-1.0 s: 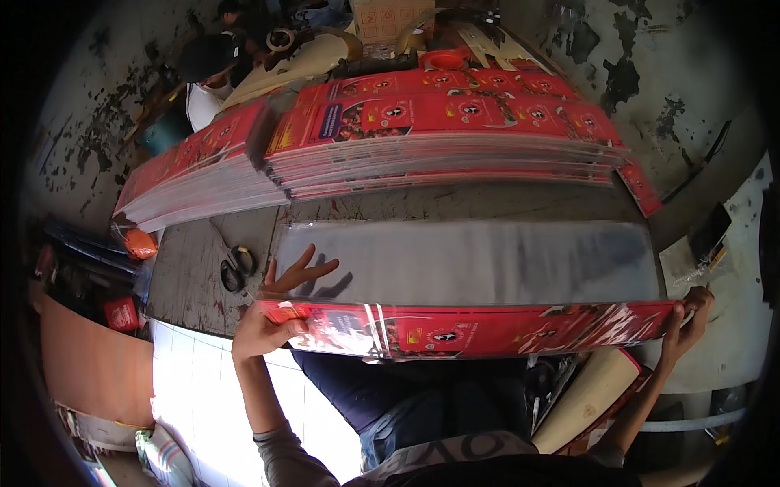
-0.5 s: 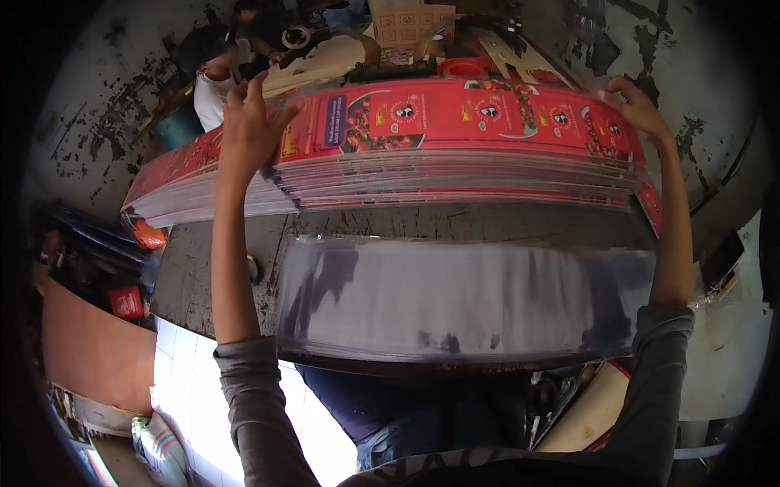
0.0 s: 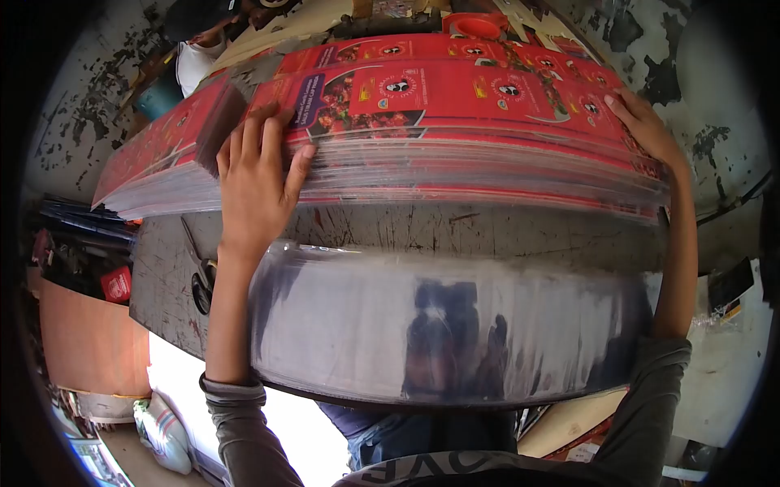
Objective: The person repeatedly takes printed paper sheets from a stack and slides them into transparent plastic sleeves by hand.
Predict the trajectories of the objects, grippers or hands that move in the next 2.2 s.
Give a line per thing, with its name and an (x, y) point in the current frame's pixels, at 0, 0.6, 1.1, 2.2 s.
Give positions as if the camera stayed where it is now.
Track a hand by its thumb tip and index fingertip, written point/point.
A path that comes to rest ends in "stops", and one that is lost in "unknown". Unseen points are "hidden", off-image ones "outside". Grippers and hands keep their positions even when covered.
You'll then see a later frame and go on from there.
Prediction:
red printed paper sheet: (436, 49) (436, 49) (434, 47) (445, 288)
left hand: (311, 146)/(286, 113) (309, 146)/(286, 112) (307, 146)/(287, 111) (190, 191)/(303, 210)
right hand: (607, 98)/(610, 94) (574, 70)/(579, 60) (508, 58)/(526, 54) (644, 204)/(653, 203)

